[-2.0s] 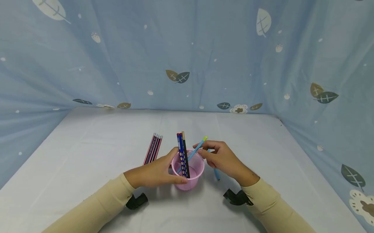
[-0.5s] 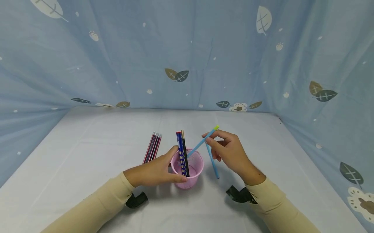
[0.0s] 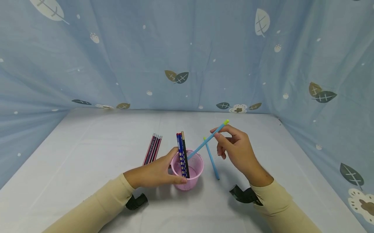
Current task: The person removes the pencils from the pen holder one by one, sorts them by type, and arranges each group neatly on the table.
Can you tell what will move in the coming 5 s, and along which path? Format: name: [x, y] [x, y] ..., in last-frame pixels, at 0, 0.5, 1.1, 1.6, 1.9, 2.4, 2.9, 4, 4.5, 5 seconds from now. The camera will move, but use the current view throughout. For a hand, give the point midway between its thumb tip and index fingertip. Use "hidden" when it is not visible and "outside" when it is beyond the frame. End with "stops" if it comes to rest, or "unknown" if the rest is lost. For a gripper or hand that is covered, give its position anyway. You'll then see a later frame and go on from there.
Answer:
light blue pencil with green eraser: [207, 140] [215, 138] [222, 139] [215, 149] [215, 150] [214, 152] [214, 154] [213, 158] stops
right hand: [212, 135] [219, 131] [224, 127] [211, 135] [211, 140] [209, 143] [210, 147] [208, 151] stops

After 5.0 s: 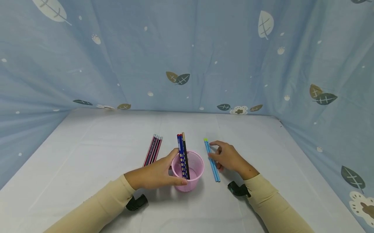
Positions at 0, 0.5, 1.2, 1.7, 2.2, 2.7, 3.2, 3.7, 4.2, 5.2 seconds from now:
black pencil with gold end: [186, 156] [186, 156] [186, 156] [186, 156] [186, 156] [187, 157] [189, 157] [209, 142] [217, 140] [216, 150]
right hand: [207, 151] [200, 148] [186, 152] [182, 153] [182, 153] [184, 156] [186, 157] [207, 141] [216, 133] [212, 138]

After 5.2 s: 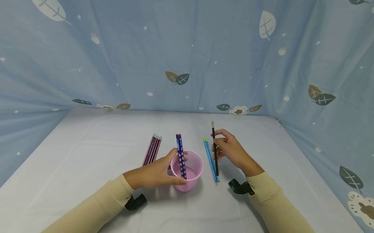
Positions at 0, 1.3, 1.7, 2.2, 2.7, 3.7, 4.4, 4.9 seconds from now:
black pencil with gold end: [215, 150] [217, 159] stops
right hand: [211, 138] [212, 149] [211, 150] [210, 150] [209, 150] [197, 139] [181, 146] [179, 150]

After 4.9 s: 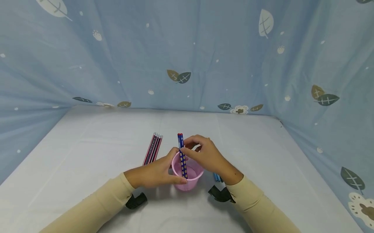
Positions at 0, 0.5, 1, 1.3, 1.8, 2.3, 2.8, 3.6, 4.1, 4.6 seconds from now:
dark blue dotted pencil: [184, 156] [185, 156] [186, 156] [187, 156] [190, 150] [199, 140] [212, 129] [216, 136] [213, 139] [213, 144]
right hand: [180, 149] [180, 151] [182, 152] [183, 152] [188, 147] [201, 131] [217, 117] [216, 115] [212, 122] [210, 129]

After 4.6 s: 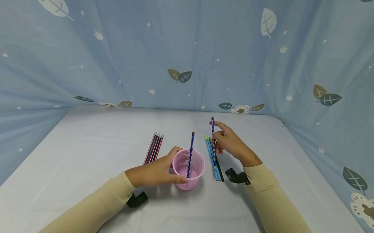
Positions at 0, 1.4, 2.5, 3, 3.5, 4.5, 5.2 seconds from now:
dark blue dotted pencil: [214, 144] [219, 153] [219, 157] stops
right hand: [210, 129] [214, 141] [212, 144] [212, 144] [210, 139] [198, 139] [190, 150]

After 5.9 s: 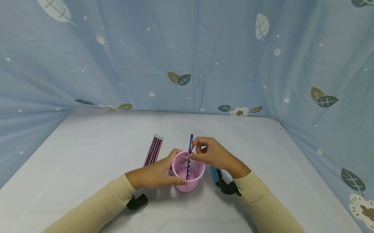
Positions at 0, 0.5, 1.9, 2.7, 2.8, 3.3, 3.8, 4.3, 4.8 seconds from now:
dark blue dotted pencil: [189, 157] [189, 156] [211, 134] [218, 132] [219, 131] [216, 137] [214, 140] [215, 141] [217, 139]
right hand: [189, 156] [192, 154] [211, 121] [218, 119] [218, 119] [213, 125] [210, 128] stops

